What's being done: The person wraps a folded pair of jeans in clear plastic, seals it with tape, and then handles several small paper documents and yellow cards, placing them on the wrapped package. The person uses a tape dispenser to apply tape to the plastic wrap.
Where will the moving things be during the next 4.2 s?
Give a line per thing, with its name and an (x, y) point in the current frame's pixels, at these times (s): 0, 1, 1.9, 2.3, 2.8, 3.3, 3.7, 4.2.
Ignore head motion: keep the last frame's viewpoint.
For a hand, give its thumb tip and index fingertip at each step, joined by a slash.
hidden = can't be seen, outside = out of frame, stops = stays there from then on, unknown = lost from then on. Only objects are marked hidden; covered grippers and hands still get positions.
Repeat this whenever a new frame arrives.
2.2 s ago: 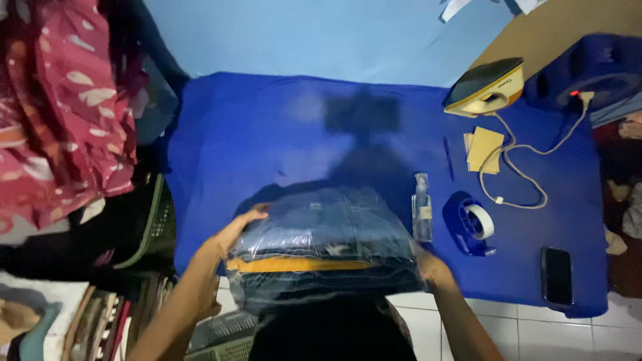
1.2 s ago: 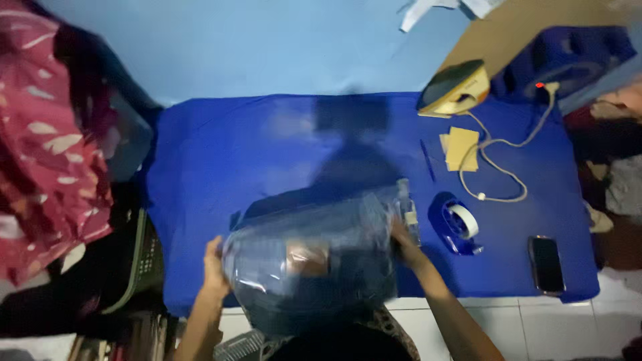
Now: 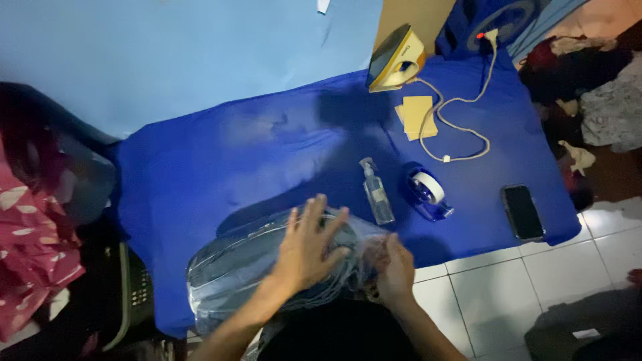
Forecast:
left hand: (348, 250)/(344, 206) (353, 228)/(361, 227) (371, 216)/(379, 221) (374, 214)/(377, 220) (358, 212)/(340, 212) (302, 167)/(303, 169) (245, 227)/(246, 224) (345, 205)/(327, 204)
right hand: (396, 236)/(373, 239) (460, 222)/(449, 221) (380, 225)/(394, 218) (372, 222)/(389, 212) (384, 224)/(383, 221) (360, 232)/(363, 220) (356, 236)/(356, 226) (441, 208)/(447, 205)

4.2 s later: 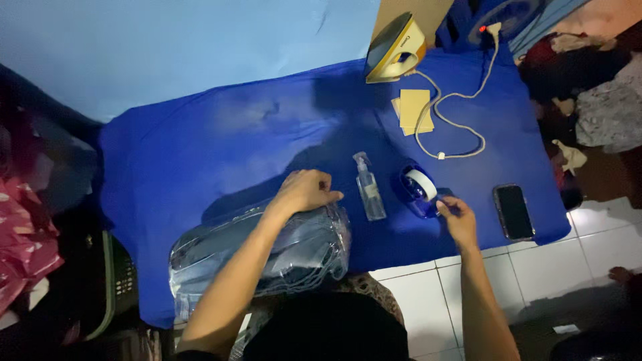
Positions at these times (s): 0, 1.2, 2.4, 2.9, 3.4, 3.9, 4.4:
folded jeans in clear plastic: (263, 257) (270, 249) (268, 252) (272, 249) (270, 243) (269, 247) (278, 241)
left hand: (341, 198)/(323, 195) (328, 200)/(320, 202) (328, 197)/(321, 194) (349, 207)/(337, 186) (348, 275)/(348, 249) (339, 277)/(343, 272) (341, 270)/(343, 268)
right hand: (438, 205)/(444, 203) (369, 206)/(367, 207) (340, 216)/(349, 221) (437, 203)/(439, 201) (459, 211)/(450, 214) (453, 210)/(462, 215) (362, 242)/(369, 232)

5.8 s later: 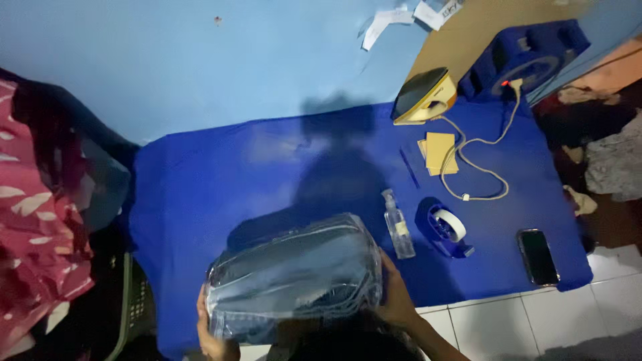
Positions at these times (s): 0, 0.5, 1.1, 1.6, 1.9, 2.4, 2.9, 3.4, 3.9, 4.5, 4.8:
folded jeans in clear plastic: (295, 281) (268, 190) (281, 201) (278, 211) (283, 206) (278, 215) (308, 208) (309, 239) stops
yellow receipt booklet: (440, 152) (440, 152) (440, 152) (440, 152) (440, 152) (440, 152) (440, 152) (440, 152) (434, 156) (373, 161) (347, 197)
left hand: (200, 305)/(209, 279) (205, 200)/(228, 200) (222, 216)/(226, 211) (224, 251)/(232, 250) (198, 263)/(209, 249) (235, 254)/(230, 252) (293, 252)/(311, 247) (336, 182)/(323, 160) (319, 148)/(303, 141) (330, 181)/(310, 148) (326, 220)/(330, 171)
right hand: (360, 302)/(376, 251) (317, 199)/(336, 171) (330, 196)/(343, 168) (324, 186)/(329, 159) (325, 185)/(329, 158) (320, 178)/(321, 154) (276, 211)/(280, 177) (414, 147)/(429, 137) (430, 152)/(446, 138) (408, 163)/(410, 148) (363, 166)/(353, 161)

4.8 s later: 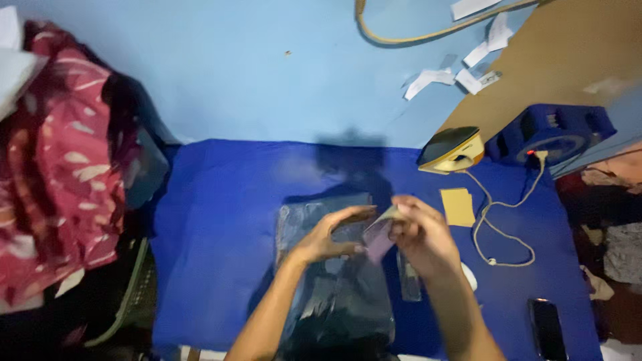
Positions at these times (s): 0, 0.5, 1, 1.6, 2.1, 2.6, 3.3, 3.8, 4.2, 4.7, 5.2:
yellow receipt booklet: (381, 233) (347, 262) (348, 270) (335, 267) (333, 269) (331, 269) (344, 278) (356, 288) (355, 288) (358, 289) (403, 227)
left hand: (362, 251)/(371, 206) (303, 237)/(361, 243) (310, 243)/(363, 245) (296, 245)/(347, 243) (293, 245)/(346, 247) (294, 241)/(341, 244) (320, 234)/(353, 244) (337, 233)/(369, 254) (339, 237)/(370, 257) (355, 246)/(381, 251) (401, 211)/(400, 199)
right hand: (406, 208)/(396, 201) (387, 211)/(367, 191) (354, 240)/(360, 215) (341, 283)/(344, 258) (353, 294)/(355, 274) (347, 274)/(355, 235) (366, 304)/(360, 290) (396, 265)/(398, 271) (401, 253)/(393, 259) (413, 239)/(404, 253) (439, 215)/(458, 207)

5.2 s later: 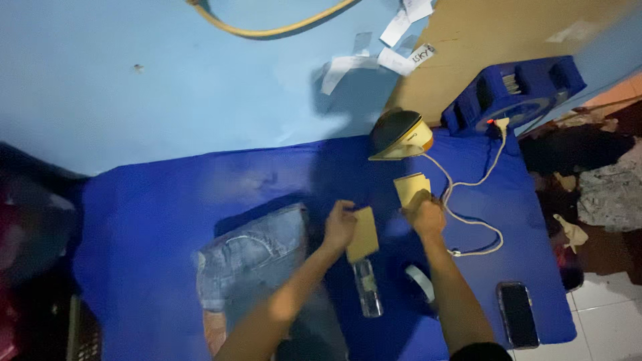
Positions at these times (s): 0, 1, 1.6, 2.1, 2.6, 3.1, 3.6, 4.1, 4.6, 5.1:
yellow receipt booklet: (361, 235) (346, 210) stops
yellow receipt booklet: (413, 192) (293, 319) outside outside outside (323, 236) (324, 177) (311, 182) stops
yellow receipt booklet: hidden (397, 232) (397, 232) (397, 232) (397, 232) (415, 194) (418, 190) (323, 252) (207, 349) outside
left hand: (355, 220)/(353, 204) (286, 245)/(329, 248) (219, 319)/(288, 317) (215, 333)/(286, 332) (241, 315)/(281, 296) (317, 217)/(319, 212) (320, 168)/(308, 154) (289, 219)/(319, 194) (193, 314)/(230, 265) outside/(213, 305)
right hand: (401, 210)/(421, 198) (311, 359)/(306, 309) (310, 326)/(327, 328) outside (317, 284)/(320, 287) (400, 207)/(415, 195) (423, 198)/(424, 193) (351, 242)/(338, 236) (251, 336)/(263, 296) (236, 357)/(256, 310)

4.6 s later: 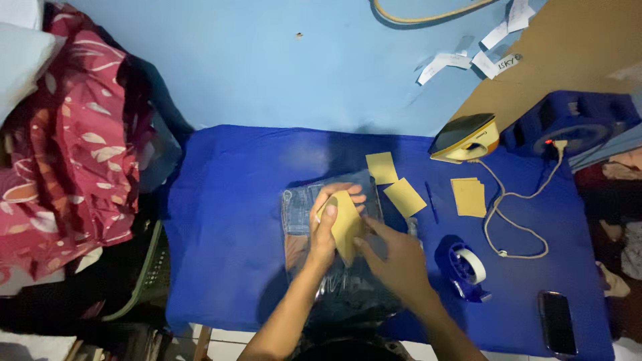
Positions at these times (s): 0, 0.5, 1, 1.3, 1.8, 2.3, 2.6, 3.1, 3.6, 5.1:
yellow receipt booklet: (343, 226) (331, 244) (336, 241) (323, 230) (324, 228) (337, 232) (321, 225) (350, 244) (401, 178) (398, 175)
yellow receipt booklet: (468, 198) (468, 198) (468, 198) (468, 198) (468, 198) (468, 198) (468, 198) (468, 198) (468, 198) (343, 237)
left hand: (331, 204)/(348, 187) (321, 232)/(339, 207) (307, 218)/(354, 219) (286, 214)/(350, 209) (284, 219)/(345, 206) (301, 218)/(346, 212) (286, 212)/(346, 205) (322, 223)/(340, 211) (348, 214)/(347, 201) (328, 215)/(342, 196)
right hand: (356, 243)/(366, 218) (343, 256)/(357, 230) (390, 231)/(366, 207) (351, 257)/(364, 226) (339, 263)/(354, 236) (371, 250)/(394, 198) (347, 259)/(358, 228) (381, 242)/(362, 237) (415, 183)/(420, 180) (366, 238)/(361, 231)

